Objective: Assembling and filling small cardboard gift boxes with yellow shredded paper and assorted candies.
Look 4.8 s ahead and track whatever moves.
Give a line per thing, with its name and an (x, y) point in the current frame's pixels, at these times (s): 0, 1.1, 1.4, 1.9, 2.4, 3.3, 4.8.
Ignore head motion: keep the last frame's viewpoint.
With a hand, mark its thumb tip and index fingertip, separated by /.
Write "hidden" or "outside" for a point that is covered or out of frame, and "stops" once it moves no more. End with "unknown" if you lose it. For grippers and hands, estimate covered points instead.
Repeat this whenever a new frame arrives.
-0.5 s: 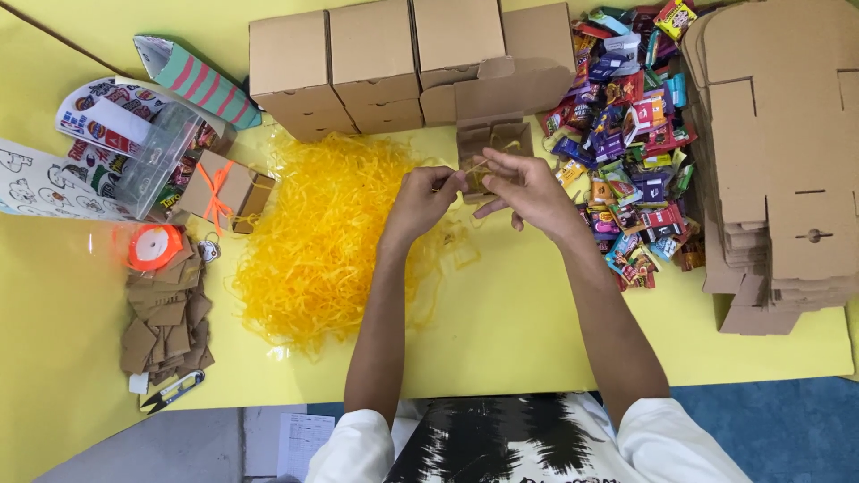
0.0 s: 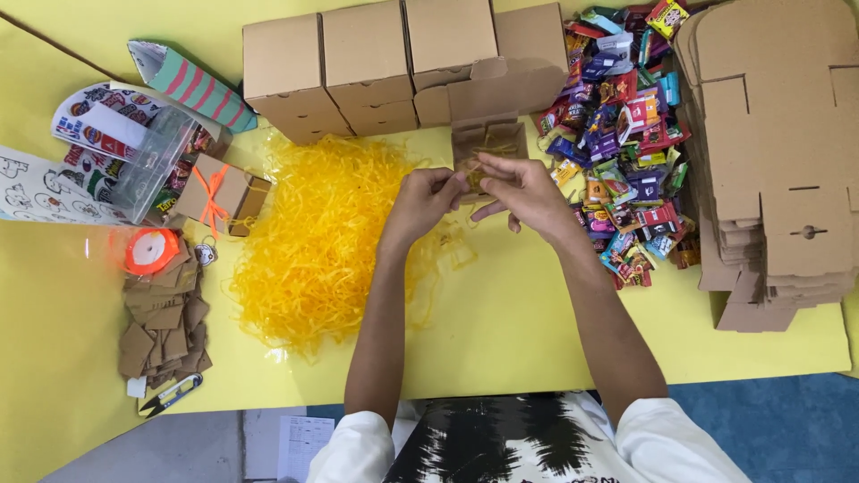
small bunch of yellow shredded paper strands: (472, 172) (470, 177) (473, 173) (480, 170) (468, 170) (472, 166) (398, 173)
left hand: (460, 182)/(466, 197) (463, 178)/(467, 193) (457, 181)/(459, 191) (457, 178)/(462, 187) (448, 175)/(451, 186) (445, 172)/(449, 184) (377, 158)/(393, 165)
right hand: (485, 185)/(476, 153) (481, 192)/(468, 161) (491, 180)/(483, 146) (478, 173)/(462, 155) (483, 163)/(470, 158) (490, 155)/(485, 155) (406, 189)/(399, 189)

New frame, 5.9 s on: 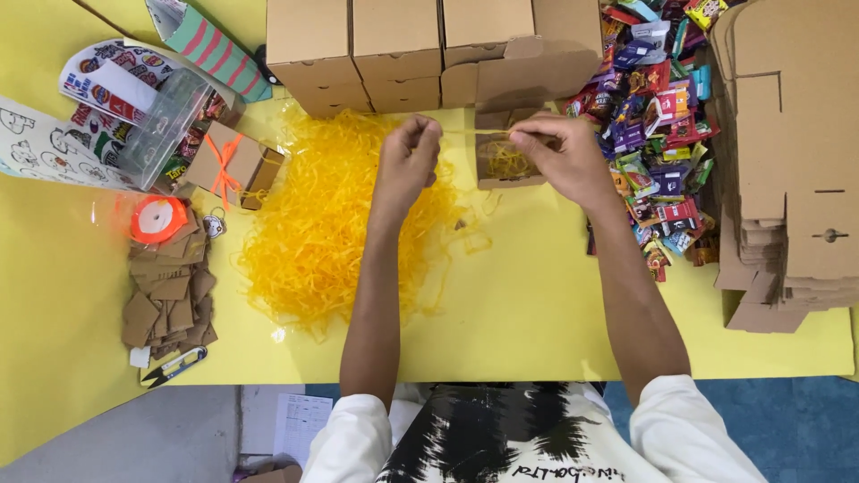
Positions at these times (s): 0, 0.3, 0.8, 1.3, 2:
small bunch of yellow shredded paper strands: (476, 131) (507, 149) (504, 151) (509, 150) (499, 148)
left hand: (432, 125)/(442, 137) (467, 148)/(470, 155) (502, 141)/(505, 147) (484, 153)/(485, 163) (490, 139)/(488, 161)
right hand: (514, 136)/(505, 132) (544, 123)/(529, 108) (508, 146)/(499, 134) (539, 129)/(524, 122) (504, 147)/(500, 133)

